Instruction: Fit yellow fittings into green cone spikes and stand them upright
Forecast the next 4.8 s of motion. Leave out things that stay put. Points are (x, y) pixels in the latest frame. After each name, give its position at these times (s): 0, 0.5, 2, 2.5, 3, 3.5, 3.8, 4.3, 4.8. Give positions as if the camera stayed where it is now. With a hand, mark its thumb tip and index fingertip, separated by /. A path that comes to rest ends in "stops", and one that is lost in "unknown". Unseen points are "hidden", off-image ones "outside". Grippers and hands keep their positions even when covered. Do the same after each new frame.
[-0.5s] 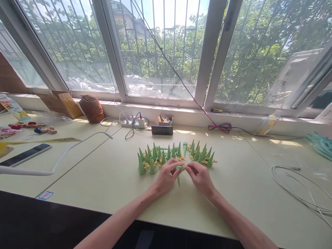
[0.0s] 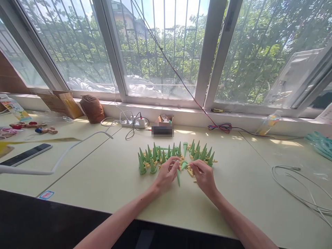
green cone spike: (184, 166) (183, 174) (185, 168) (184, 173) (183, 171) (184, 168) (187, 165) (184, 168) (186, 175)
left hand: (180, 162)/(181, 161) (184, 168)/(183, 167) (179, 162)/(184, 186) (182, 166)/(185, 183) (187, 175)/(183, 177) (183, 167)/(183, 169) (179, 161)/(181, 178) (183, 165)/(185, 181) (186, 172)/(182, 179)
right hand: (193, 163)/(189, 168) (189, 166)/(187, 172) (193, 165)/(191, 172) (190, 166)/(190, 174) (188, 167)/(189, 175) (190, 164)/(189, 172) (194, 163)/(192, 169) (190, 165)/(189, 172) (189, 165)/(189, 173)

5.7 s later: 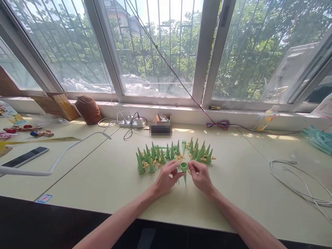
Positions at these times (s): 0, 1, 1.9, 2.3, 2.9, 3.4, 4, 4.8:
left hand: (184, 173)/(186, 166) (181, 162)/(181, 173) (185, 174)/(183, 176) (184, 171)/(187, 171) (181, 169)/(187, 164) (185, 168)/(180, 176) (185, 170)/(179, 175) (183, 173)/(183, 176)

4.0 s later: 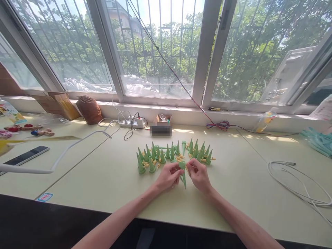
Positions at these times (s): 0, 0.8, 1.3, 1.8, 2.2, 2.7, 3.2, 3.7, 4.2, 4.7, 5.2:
green cone spike: (183, 172) (182, 169) (183, 171) (184, 169) (184, 169) (183, 168) (178, 164) (179, 169) (179, 172) stops
small yellow fitting: (186, 166) (187, 167) (187, 165) (187, 166) (186, 167) (186, 166) (183, 164) (191, 161) (190, 162) stops
left hand: (185, 170)/(179, 176) (183, 174)/(183, 177) (178, 171)/(187, 167) (182, 166)/(184, 178) (184, 171)/(188, 175) (185, 173)/(186, 173) (182, 168)/(183, 166) (180, 174)/(176, 177) (171, 161)/(172, 164) (158, 173)/(164, 168) (156, 173)/(164, 172)

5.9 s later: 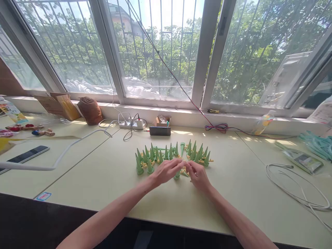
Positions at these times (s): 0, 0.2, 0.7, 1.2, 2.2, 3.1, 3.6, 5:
green cone spike: (177, 176) (177, 176) (177, 176) (177, 176) (174, 169) stops
left hand: (179, 166)/(186, 164) (178, 169)/(186, 166) (179, 168)/(187, 166) (177, 165)/(180, 164) (175, 156)/(177, 164) (177, 158)/(177, 166) (178, 159)/(176, 167) (178, 161)/(176, 169)
right hand: (187, 164)/(186, 172) (186, 165)/(184, 170) (186, 166)/(184, 164) (189, 162)/(189, 164) (185, 165)/(185, 168) (182, 168)/(182, 169) (182, 169)/(181, 171) (183, 167)/(183, 174)

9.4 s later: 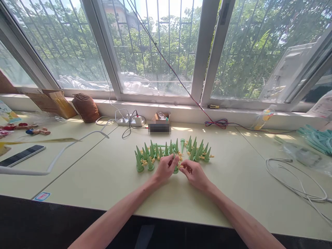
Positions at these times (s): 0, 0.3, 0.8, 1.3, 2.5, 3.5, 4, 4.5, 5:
green cone spike: (176, 168) (176, 168) (176, 168) (177, 165) (177, 164) (177, 163) (176, 161) (162, 160) (158, 161)
small yellow fitting: (180, 167) (180, 167) (180, 167) (181, 166) (182, 164) (182, 164) (180, 162) (167, 162) (162, 162)
left hand: (178, 157)/(178, 165) (179, 157)/(177, 166) (178, 157)/(177, 165) (182, 163)/(181, 161) (183, 162)/(181, 164) (181, 162)/(179, 166) (180, 161)/(178, 166) (168, 158)/(166, 163) (164, 160)/(161, 165)
right hand: (180, 167)/(181, 169) (180, 167)/(184, 174) (180, 167)/(181, 168) (183, 165)/(185, 172) (184, 164)/(184, 169) (184, 163)/(184, 170) (183, 162)/(184, 169) (184, 161)/(182, 164) (182, 167)/(179, 169)

